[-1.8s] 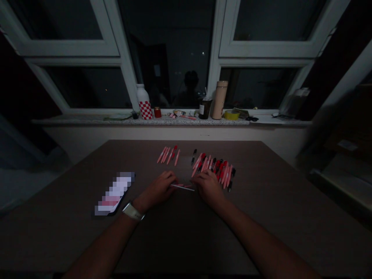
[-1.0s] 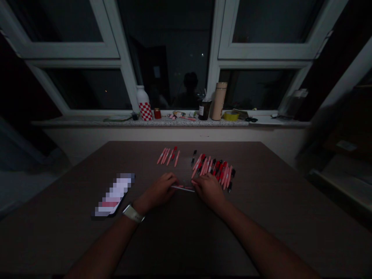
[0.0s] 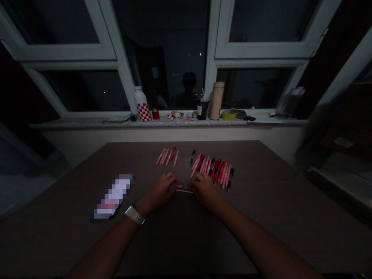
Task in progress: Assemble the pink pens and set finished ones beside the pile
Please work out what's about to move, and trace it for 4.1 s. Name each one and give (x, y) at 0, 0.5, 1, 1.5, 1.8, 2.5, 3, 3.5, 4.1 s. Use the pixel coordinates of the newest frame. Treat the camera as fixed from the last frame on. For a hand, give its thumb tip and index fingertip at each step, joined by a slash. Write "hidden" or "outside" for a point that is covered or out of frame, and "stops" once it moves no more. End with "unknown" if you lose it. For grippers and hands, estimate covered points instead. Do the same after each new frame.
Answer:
left hand: (179, 186)/(179, 185) (180, 186)/(181, 184) (181, 187)/(183, 186) (175, 180)/(175, 179) stops
right hand: (190, 187)/(189, 187) (190, 185)/(189, 185) (188, 185)/(187, 186) (188, 183)/(185, 181) (185, 188)/(182, 186) (188, 186)/(186, 185) (189, 184)/(187, 184) (191, 179)/(189, 179) (191, 178)/(190, 178)

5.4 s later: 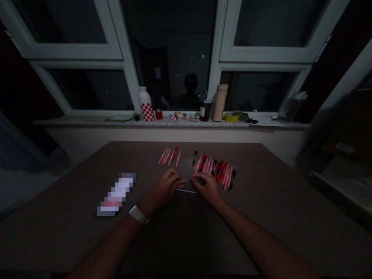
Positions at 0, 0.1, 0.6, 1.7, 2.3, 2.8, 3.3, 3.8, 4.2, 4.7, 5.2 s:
right hand: (193, 179)/(191, 178) (193, 180)/(190, 178) (192, 180)/(191, 178) (192, 180)/(191, 178) (192, 181)/(191, 178) (191, 183)/(189, 181) (191, 184)/(188, 182) (190, 184)/(188, 182) (190, 183)/(188, 182) (187, 186)/(187, 182) (187, 186)/(187, 184)

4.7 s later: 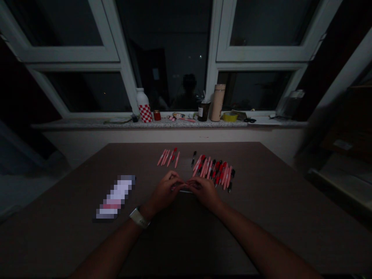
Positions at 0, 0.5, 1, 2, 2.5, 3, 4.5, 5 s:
pink pen barrel: (185, 184) (187, 184) (187, 183) (195, 185) stops
right hand: (186, 186)/(186, 183) (186, 187)/(186, 185) (187, 186)/(183, 181) (198, 183)/(195, 183) (197, 186)/(195, 186) (198, 185)/(196, 187) (193, 178)/(194, 176) (195, 182)/(194, 181)

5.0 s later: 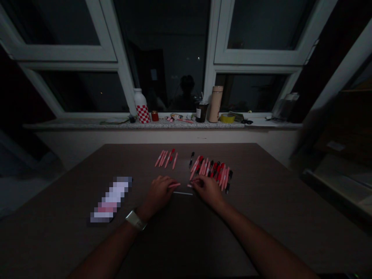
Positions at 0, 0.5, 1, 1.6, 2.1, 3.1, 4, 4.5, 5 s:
pink pen barrel: (190, 186) (190, 185) (190, 183) (184, 182) (184, 183) (188, 185) (180, 179) (180, 180) (187, 177)
left hand: (178, 186)/(178, 185) (178, 185)/(176, 185) (177, 183)/(177, 181) (185, 189)/(185, 186) (184, 188)/(184, 183) (187, 191)/(189, 188) (182, 184)/(181, 180) stops
right hand: (193, 184)/(192, 182) (195, 186)/(190, 185) (192, 184)/(190, 184) (186, 184)/(186, 182) (186, 185)/(187, 182) (191, 181)/(192, 178) (191, 181)/(186, 180) (187, 185)/(185, 180) (188, 185)/(185, 181)

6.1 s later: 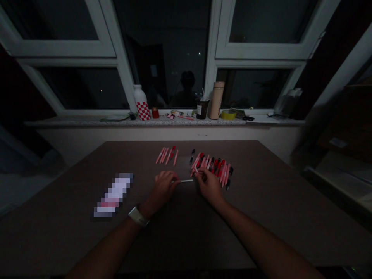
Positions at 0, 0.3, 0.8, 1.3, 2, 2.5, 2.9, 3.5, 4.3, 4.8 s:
white pen refill: (184, 181) (180, 174) (180, 174) (177, 181) (190, 174) (187, 181) (187, 180) (186, 178) (192, 178) (193, 178)
pink pen barrel: (196, 170) (195, 173) (195, 174) (186, 184) (196, 177) (193, 182) (194, 181) (192, 180) (197, 180) (197, 181)
left hand: (179, 181)/(179, 181) (174, 175)/(175, 176) (174, 174)/(174, 174) (180, 182)/(179, 178) (178, 183)/(177, 179) (177, 183)/(177, 182) (177, 183)/(178, 182) (180, 182)/(180, 182) (183, 183)/(185, 181) (183, 184)/(185, 184)
right hand: (197, 174)/(195, 172) (196, 176)/(194, 173) (196, 176)/(194, 173) (189, 186)/(182, 182) (193, 180)/(191, 176) (191, 183)/(189, 180) (194, 182)/(190, 181) (191, 180)/(189, 180) (188, 182)/(188, 181) (186, 182)/(188, 182)

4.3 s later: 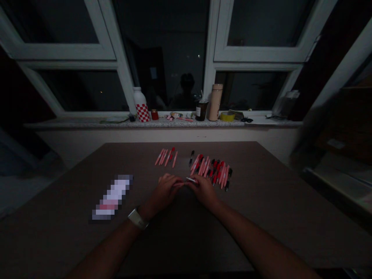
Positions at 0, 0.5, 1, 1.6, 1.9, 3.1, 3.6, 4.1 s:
pink pen barrel: (196, 182) (197, 183) (194, 178) (190, 181) (190, 181) (187, 188) stops
left hand: (182, 185)/(184, 183) (182, 186)/(184, 185) (177, 179)/(178, 178) (176, 179)/(178, 178) (177, 179)/(178, 179) (182, 190)/(182, 183) (183, 191)/(182, 184) (184, 192)/(183, 187)
right hand: (187, 183)/(187, 182) (185, 183)/(187, 184) (191, 177)/(187, 175) (189, 182)/(186, 182) (188, 182)/(186, 182) (186, 188)/(185, 185) (186, 191)/(185, 191) (185, 193)/(183, 191)

